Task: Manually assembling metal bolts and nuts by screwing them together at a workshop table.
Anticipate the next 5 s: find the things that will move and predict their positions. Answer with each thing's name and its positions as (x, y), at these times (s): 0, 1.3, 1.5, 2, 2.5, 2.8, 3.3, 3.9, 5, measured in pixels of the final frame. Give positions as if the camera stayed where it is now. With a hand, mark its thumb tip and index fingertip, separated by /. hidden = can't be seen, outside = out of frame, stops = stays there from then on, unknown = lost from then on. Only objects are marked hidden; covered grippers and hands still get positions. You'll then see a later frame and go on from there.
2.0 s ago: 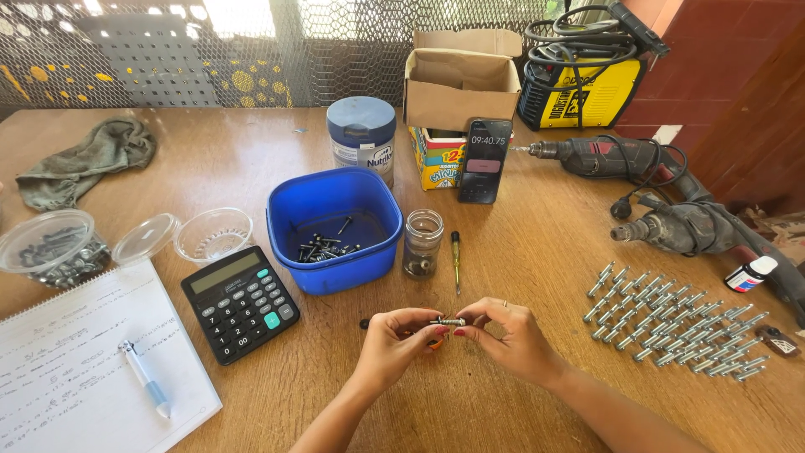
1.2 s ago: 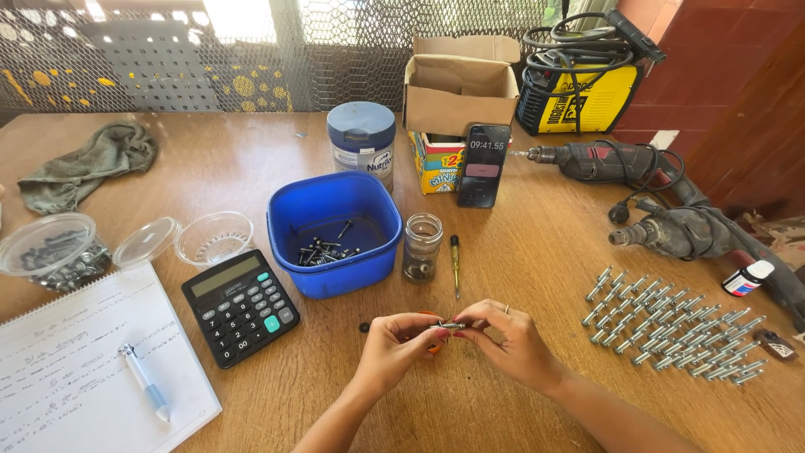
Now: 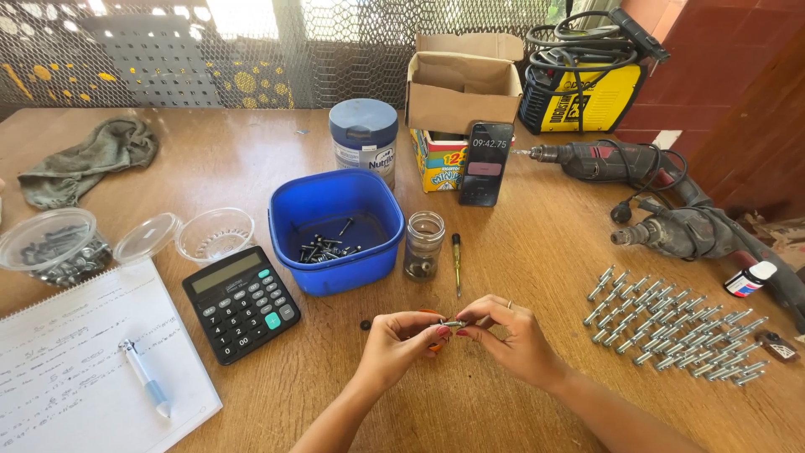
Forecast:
left hand: (444, 331)/(445, 322) (452, 337)/(451, 326) (445, 329)/(443, 318) (450, 337)/(449, 325) (446, 329)/(446, 318) (447, 333)/(448, 322) (454, 339)/(454, 328) stops
right hand: (462, 331)/(459, 320) (464, 327)/(466, 346) (458, 335)/(456, 315) (461, 331)/(458, 329) (458, 337)/(455, 314) (461, 335)/(456, 321) (463, 329)/(465, 346) stops

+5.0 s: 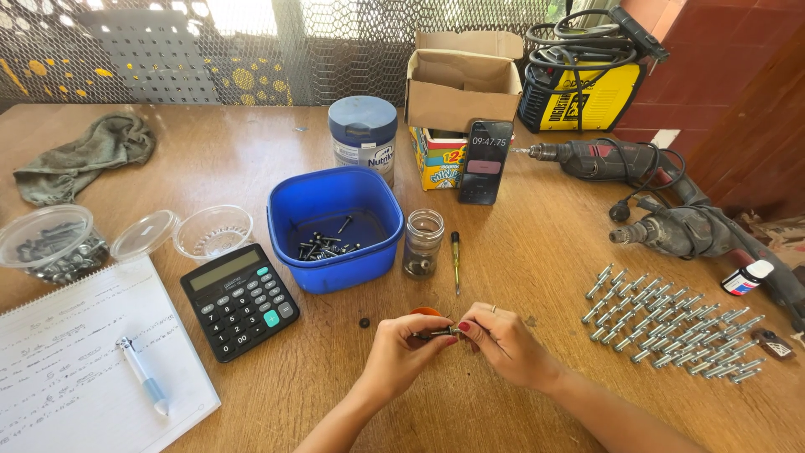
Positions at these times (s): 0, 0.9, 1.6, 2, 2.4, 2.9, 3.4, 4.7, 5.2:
right hand: (462, 326)/(464, 340) (462, 330)/(459, 330) (462, 332)/(455, 322) (462, 327)/(473, 354) (461, 326)/(454, 335) (462, 327)/(473, 356) (461, 332)/(456, 331) (459, 330)/(454, 337) (459, 334)/(452, 329)

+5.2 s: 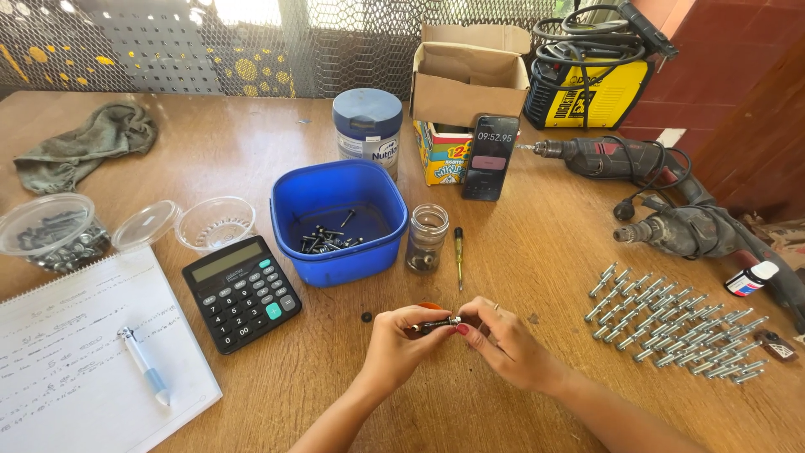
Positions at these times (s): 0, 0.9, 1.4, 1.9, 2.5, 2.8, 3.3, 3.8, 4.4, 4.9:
left hand: (455, 329)/(453, 317) (460, 335)/(459, 322) (464, 340)/(463, 327) (458, 333)/(459, 322) (464, 339)/(465, 324) (458, 336)/(459, 323) (465, 341)/(465, 328) (459, 336)/(461, 323) (457, 334)/(460, 321) (463, 341)/(465, 330)
right hand: (461, 329)/(455, 324) (461, 328)/(459, 330) (462, 324)/(465, 345) (462, 330)/(459, 326) (465, 321)/(476, 344) (462, 331)/(458, 329) (463, 323)/(470, 344) (462, 331)/(458, 330) (463, 332)/(458, 329) (463, 330)/(468, 347)

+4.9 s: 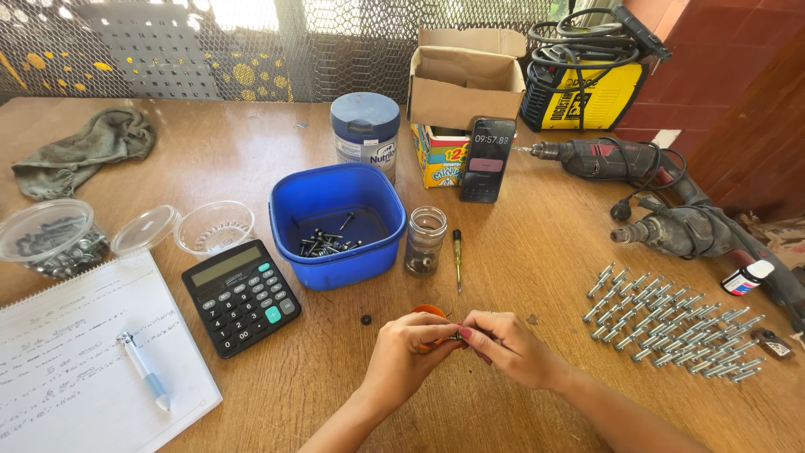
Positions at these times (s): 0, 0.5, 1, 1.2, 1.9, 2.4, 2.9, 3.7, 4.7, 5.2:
steel bolt with black washer: (454, 336) (448, 327) (452, 320) (450, 321) (442, 311) (356, 222) hidden hidden hidden hidden
steel bolt: (595, 308) (595, 308) (595, 308) (595, 308) (595, 308) (595, 308) (595, 308) (596, 308) (544, 309) (521, 295)
small black washer: hidden hidden hidden hidden hidden hidden hidden hidden (444, 307) (414, 294)
left hand: (462, 343)/(464, 332) (461, 338)/(454, 323) (452, 327)/(447, 298) (450, 324)/(445, 294) (443, 318)/(439, 290) (359, 231)/(357, 212) (325, 248)/(328, 242) (415, 321)/(416, 311) (443, 309)/(450, 300) (414, 295)/(406, 294)
right hand: (462, 332)/(468, 350) (464, 326)/(470, 355) (459, 338)/(439, 337) (457, 342)/(442, 335) (449, 358)/(448, 348) (444, 367)/(450, 366) (456, 365)/(458, 360) (597, 314)/(596, 297) (553, 305)/(549, 303) (524, 297)/(523, 294)

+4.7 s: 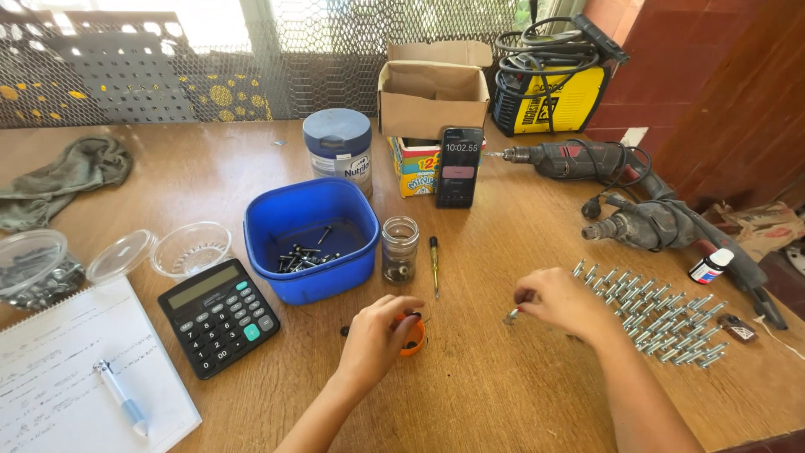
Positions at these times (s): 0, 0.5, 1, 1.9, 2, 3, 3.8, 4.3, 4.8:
steel bolt: (516, 311) (493, 298) (484, 298) (439, 324) (431, 328) (426, 318) stops
small black washer: (416, 316) (386, 305) (390, 306) (403, 315) (411, 319) (412, 318) (417, 323) stops
left hand: (416, 317)/(422, 308) (386, 306)/(379, 305) (393, 312)/(391, 300) (411, 322)/(409, 306) (421, 329)/(418, 313) (418, 329)/(418, 313) (421, 336)/(423, 317) stops
right hand: (523, 307)/(520, 305) (495, 300)/(495, 298) (482, 296)/(482, 292) (438, 328)/(433, 317) (432, 338)/(427, 320) (443, 326)/(428, 315) (441, 322)/(437, 326) (437, 329)/(431, 314) (442, 324)/(435, 333)

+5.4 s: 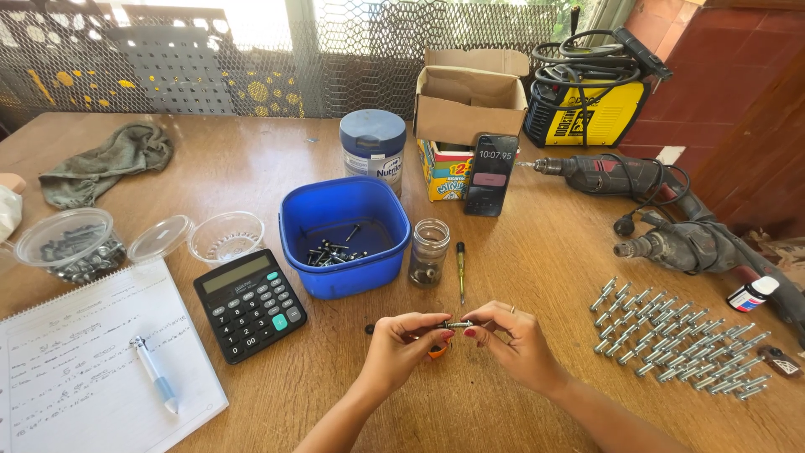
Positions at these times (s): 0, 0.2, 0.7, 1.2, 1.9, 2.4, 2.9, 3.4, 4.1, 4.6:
right hand: (467, 333)/(461, 323) (470, 328)/(465, 336) (464, 338)/(459, 318) (467, 337)/(460, 344) (467, 336)/(463, 323) (470, 330)/(467, 344) (465, 335)/(464, 324) (467, 332)/(460, 332) (465, 334)/(461, 329) (466, 337)/(461, 316)

